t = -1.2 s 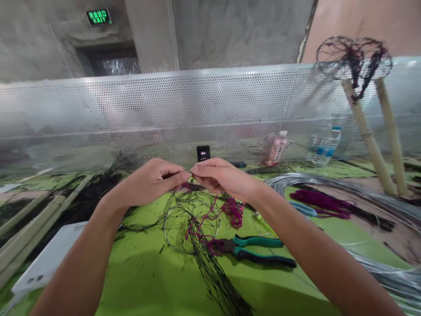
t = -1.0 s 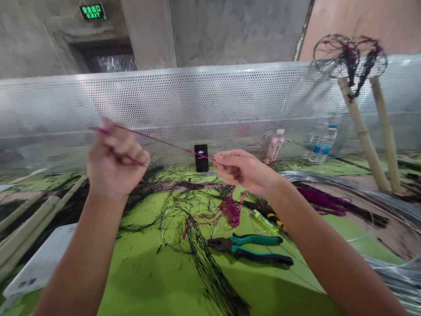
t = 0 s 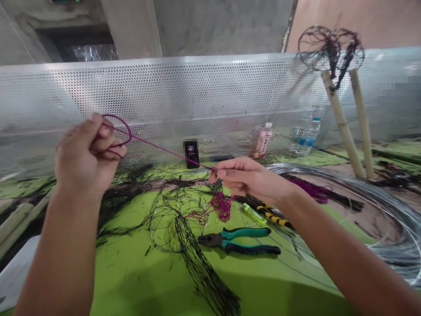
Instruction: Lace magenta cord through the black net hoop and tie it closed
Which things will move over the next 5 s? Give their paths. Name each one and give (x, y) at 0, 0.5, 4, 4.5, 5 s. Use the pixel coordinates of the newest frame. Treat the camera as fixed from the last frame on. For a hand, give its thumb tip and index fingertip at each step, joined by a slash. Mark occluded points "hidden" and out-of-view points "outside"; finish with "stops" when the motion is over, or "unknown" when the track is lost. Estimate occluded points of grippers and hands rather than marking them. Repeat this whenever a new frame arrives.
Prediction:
magenta cord: (148, 142) (194, 180) (199, 185) (188, 183) (181, 192)
left hand: (103, 113)/(99, 139) (200, 182)/(209, 171) (193, 178)/(201, 180) (185, 168)/(191, 168) (184, 168)/(189, 169)
right hand: (216, 172)/(214, 184) (206, 192)/(221, 204) (254, 242)/outside unknown

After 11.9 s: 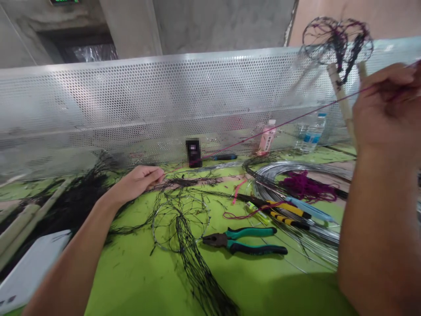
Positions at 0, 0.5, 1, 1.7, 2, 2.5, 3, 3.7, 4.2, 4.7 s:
magenta cord: (270, 130) (220, 196) (212, 169) (236, 146) (223, 151) (237, 128) (236, 128) (217, 232) (245, 212) (226, 239)
left hand: (166, 171)/(158, 184) (203, 171)/(205, 180) (206, 164)/(202, 176) (204, 161)/(203, 157) (205, 157)/(205, 154) (170, 139)/(162, 136) (143, 174)/(139, 164) (212, 231)/(214, 242) (218, 237)/(215, 243) (163, 203)/(158, 206)
right hand: (410, 53)/(386, 90) (222, 146)/(232, 159) (187, 211)/(200, 230) (245, 130)/(241, 154) (226, 151)/(232, 175) (252, 123)/(253, 153) (232, 139)/(229, 158) (222, 229)/(237, 243) (211, 238)/(216, 245) (220, 229)/(222, 250)

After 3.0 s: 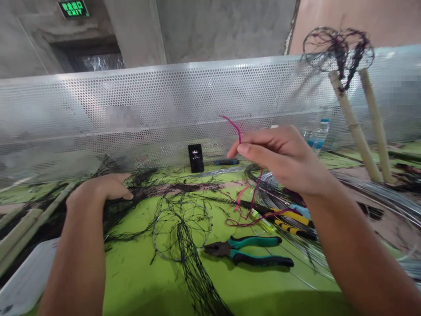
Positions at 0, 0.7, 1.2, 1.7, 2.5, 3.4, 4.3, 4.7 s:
magenta cord: (239, 136) (219, 242) (249, 221) (230, 250) (218, 213) (286, 131) (238, 154) (239, 153)
wire hoop with black net: (182, 230) (182, 230) (182, 230) (182, 230) (179, 222) (241, 192) (235, 199) (237, 200)
left hand: (145, 180)/(141, 169) (215, 241)/(217, 253) (221, 247)/(218, 253) (164, 209)/(159, 212) (164, 201)/(158, 204) (184, 145)/(214, 172) (216, 180)/(212, 175) (203, 160)/(211, 173)
right hand: (235, 148)/(232, 166) (225, 238)/(241, 253) (214, 249)/(219, 256) (223, 238)/(225, 261) (206, 183)/(210, 195) (287, 134)/(287, 159) (242, 158)/(244, 178) (241, 159)/(242, 176)

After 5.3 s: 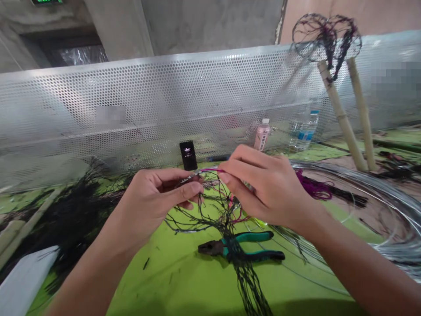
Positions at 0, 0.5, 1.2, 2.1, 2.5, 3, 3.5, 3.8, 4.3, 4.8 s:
magenta cord: (214, 170) (215, 185) (214, 176) (215, 178) (220, 185) (221, 193) (230, 212) (227, 206) (219, 192) (222, 231)
wire hoop with black net: (212, 209) (212, 211) (224, 226) (223, 229) (220, 223) (223, 227) (224, 237) (224, 234) (219, 244) (219, 283)
left hand: (208, 185)/(206, 180) (207, 175)/(207, 175) (209, 181)/(207, 171) (211, 180)/(208, 172) (213, 184)/(209, 174) (222, 189)/(221, 182) (223, 194)/(226, 189) (223, 193)/(227, 188) (220, 188)/(218, 183) (215, 224)/(214, 221)
right hand: (226, 175)/(221, 179) (227, 190)/(241, 201) (215, 183)/(230, 203) (221, 183)/(237, 205) (234, 189)/(252, 203) (230, 195)/(239, 208) (230, 207)/(241, 221) (228, 202)/(252, 213) (221, 202)/(211, 188) (222, 245)/(212, 223)

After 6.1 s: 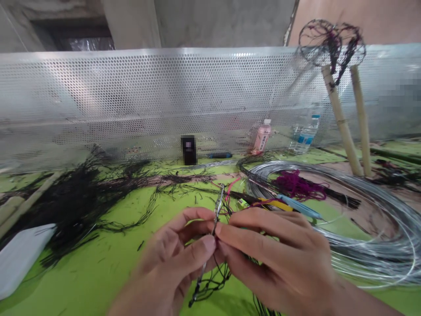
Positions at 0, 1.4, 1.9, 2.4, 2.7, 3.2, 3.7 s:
magenta cord: (217, 237) (230, 219) (227, 193) (223, 205) (222, 211) (216, 202) (200, 206)
wire hoop with black net: (214, 256) (222, 252) (230, 259) (232, 255) (227, 252) (226, 242) (216, 246)
left hand: (220, 233)/(212, 217) (219, 212)/(235, 215) (230, 208)/(231, 199) (230, 206)/(224, 220) (230, 220)/(227, 225) (219, 204)/(226, 196) (210, 191)/(212, 195)
right hand: (229, 234)/(224, 247) (231, 222)/(239, 229) (221, 187)/(231, 193) (224, 193)/(227, 203) (225, 205)/(229, 217) (220, 200)/(223, 208) (206, 203)/(209, 210)

